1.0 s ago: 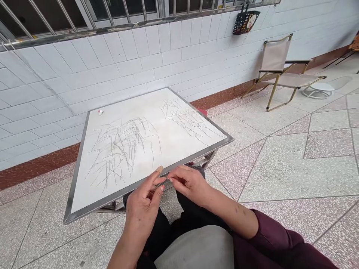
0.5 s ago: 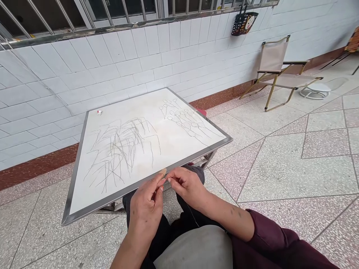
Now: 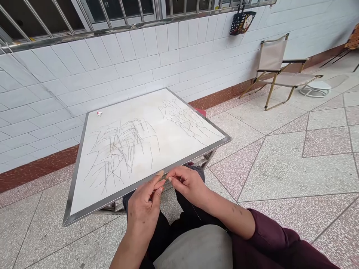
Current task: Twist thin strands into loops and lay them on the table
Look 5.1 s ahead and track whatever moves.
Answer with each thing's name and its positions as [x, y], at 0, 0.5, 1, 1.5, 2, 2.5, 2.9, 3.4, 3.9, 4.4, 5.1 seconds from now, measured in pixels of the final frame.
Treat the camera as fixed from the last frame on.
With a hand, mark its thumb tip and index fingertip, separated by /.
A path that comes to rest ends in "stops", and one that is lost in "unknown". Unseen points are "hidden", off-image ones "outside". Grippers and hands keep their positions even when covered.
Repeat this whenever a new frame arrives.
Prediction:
thin wire-like strand: [168, 179] [169, 179] [168, 181] [168, 180] [168, 184] [165, 183] [162, 190] [162, 188] [152, 191] [147, 192] [150, 188]
left hand: [161, 188]/[162, 173] [158, 192]/[160, 174] [152, 201]/[156, 181] [138, 190]/[132, 173] [166, 182]/[162, 165] [161, 179]/[156, 163] [159, 182]/[157, 167] [161, 183]/[156, 166] [138, 177]/[136, 166] [123, 178]/[121, 166] [137, 177]/[132, 165]
right hand: [172, 179]/[167, 181] [174, 177]/[170, 181] [172, 178]/[169, 182] [174, 175]/[169, 176] [169, 184]/[168, 176] [165, 186]/[167, 184] [161, 191]/[165, 194] [161, 191]/[165, 194] [161, 201]/[165, 205] [174, 210]/[179, 214] [158, 191]/[156, 191]

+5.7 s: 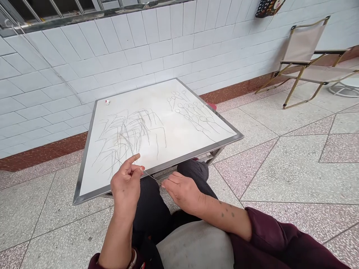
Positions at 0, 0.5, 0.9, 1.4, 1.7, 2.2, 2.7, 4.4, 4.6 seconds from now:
thin wire-like strand: [155, 179] [157, 176] [174, 180] [179, 188] [181, 189] [174, 171] [159, 145] [160, 141] [160, 141]
left hand: [141, 167]/[139, 156] [153, 171]/[148, 156] [144, 171]/[138, 158] [148, 174]/[145, 160] [150, 175]/[149, 161] [137, 173]/[136, 163] [150, 184]/[153, 178] [169, 184]/[170, 181] [170, 185]/[172, 182]
right hand: [165, 185]/[166, 193] [159, 183]/[158, 174] [166, 171]/[164, 168] [163, 171]/[160, 169] [164, 170]/[162, 172] [164, 152]/[164, 154] [155, 134]/[156, 136] [209, 136]/[208, 138] [213, 138]/[212, 139]

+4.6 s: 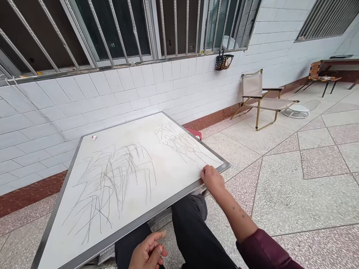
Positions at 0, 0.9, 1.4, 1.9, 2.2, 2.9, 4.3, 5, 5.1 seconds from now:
thin wire-like strand: [198, 169] [159, 215] [158, 228] [155, 232] [152, 236] [155, 256] [155, 248] [152, 258] [152, 256]
left hand: [164, 243]/[166, 235] [158, 219]/[151, 200] [154, 229]/[150, 205] [146, 238]/[145, 207] [145, 243]/[143, 210] [156, 257]/[156, 218] [150, 246]/[145, 214] [153, 254]/[149, 219] [151, 257]/[149, 221]
right hand: [204, 171]/[204, 172] [167, 225]/[166, 214] [169, 212]/[162, 206] [169, 215]/[161, 215] [167, 222]/[157, 223] [165, 244]/[158, 254] [163, 240]/[157, 243] [155, 253]/[157, 255] [156, 248]/[157, 250]

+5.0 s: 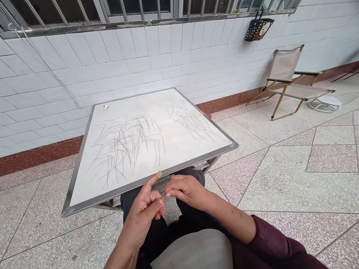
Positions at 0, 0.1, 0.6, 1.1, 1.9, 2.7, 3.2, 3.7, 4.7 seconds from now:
thin wire-like strand: [164, 197] [165, 196] [165, 189] [167, 185] [171, 180] [169, 182] [167, 181] [166, 181] [163, 182]
left hand: [164, 195]/[160, 174] [163, 197]/[160, 175] [162, 192]/[156, 170] [162, 188]/[158, 168] [165, 186]/[167, 166] [166, 179]/[163, 162] [165, 175]/[160, 160] [164, 176]/[157, 159] [161, 176]/[152, 159]
right hand: [166, 195]/[166, 198] [167, 192]/[167, 195] [167, 187]/[167, 190] [171, 185]/[167, 186] [174, 179]/[172, 182] [171, 183]/[172, 185] [169, 185]/[166, 185] [168, 185]/[166, 189] [168, 186]/[164, 189]

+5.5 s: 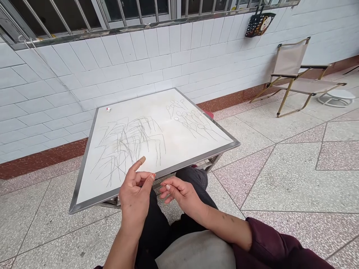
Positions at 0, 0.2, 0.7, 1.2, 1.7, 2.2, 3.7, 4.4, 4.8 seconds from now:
thin wire-like strand: [159, 180] [156, 181] [158, 179] [159, 179] [155, 181] [157, 173] [153, 181] [174, 189] [177, 185]
left hand: [153, 173]/[142, 159] [148, 172]/[137, 158] [154, 172]/[144, 159] [153, 173]/[143, 159] [139, 173]/[128, 162] [133, 173]/[121, 161] [148, 176]/[139, 163] [147, 177]/[143, 165] [138, 179]/[133, 169]
right hand: [166, 186]/[161, 187] [166, 189]/[160, 188] [166, 183]/[160, 183] [168, 182]/[163, 186] [172, 185]/[168, 189] [183, 173]/[178, 170] [155, 189]/[157, 185] [166, 175]/[162, 172] [168, 163]/[167, 161]

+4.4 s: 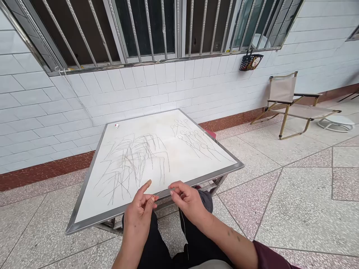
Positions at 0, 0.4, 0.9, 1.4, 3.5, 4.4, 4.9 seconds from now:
thin wire-like strand: [179, 210] [182, 205] [164, 177] [162, 176] hidden hidden hidden
left hand: [154, 194]/[150, 182] [144, 196]/[138, 185] [164, 207]/[165, 206] [158, 195]/[160, 198] [173, 150]/[170, 149] [160, 172]/[162, 172] [154, 180]/[157, 179]
right hand: [172, 193]/[168, 191] [174, 181]/[172, 179] [161, 168]/[160, 167] [162, 166]/[160, 166] [187, 159]/[187, 161] unknown

